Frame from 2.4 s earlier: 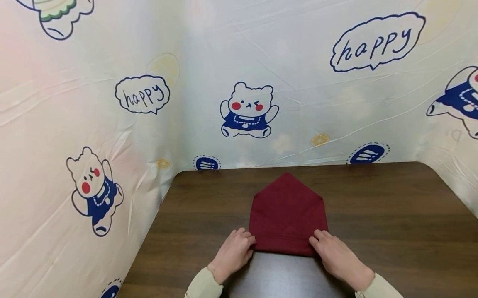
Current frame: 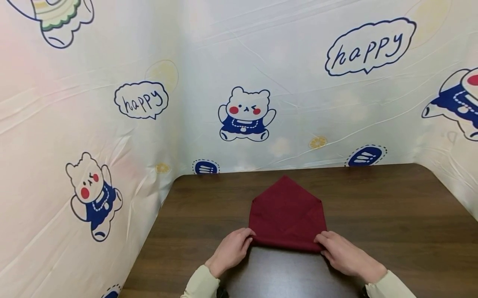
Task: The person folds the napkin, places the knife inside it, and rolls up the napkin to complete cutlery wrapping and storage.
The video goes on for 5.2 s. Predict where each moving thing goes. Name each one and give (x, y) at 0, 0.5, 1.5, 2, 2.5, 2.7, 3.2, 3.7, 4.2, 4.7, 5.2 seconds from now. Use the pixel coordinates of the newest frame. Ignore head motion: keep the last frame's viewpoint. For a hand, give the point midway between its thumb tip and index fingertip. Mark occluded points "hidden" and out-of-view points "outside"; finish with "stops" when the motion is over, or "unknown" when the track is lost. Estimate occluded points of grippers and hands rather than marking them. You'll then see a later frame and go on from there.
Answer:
right hand: (312, 249) (312, 245) (309, 241) (308, 242) (309, 241) (310, 241) (311, 239) (309, 238) (310, 238) (310, 242) (313, 242)

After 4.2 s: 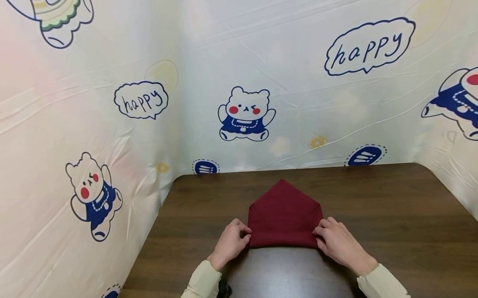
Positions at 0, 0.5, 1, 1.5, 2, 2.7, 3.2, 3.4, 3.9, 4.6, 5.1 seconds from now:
left hand: (244, 235) (245, 237) (247, 240) (245, 243) (243, 239) (243, 231) (244, 228) (244, 227) (243, 225) stops
right hand: (310, 238) (310, 242) (313, 241) (313, 239) (311, 237) (311, 233) (311, 230) (311, 228) (312, 226) (313, 225) (315, 222)

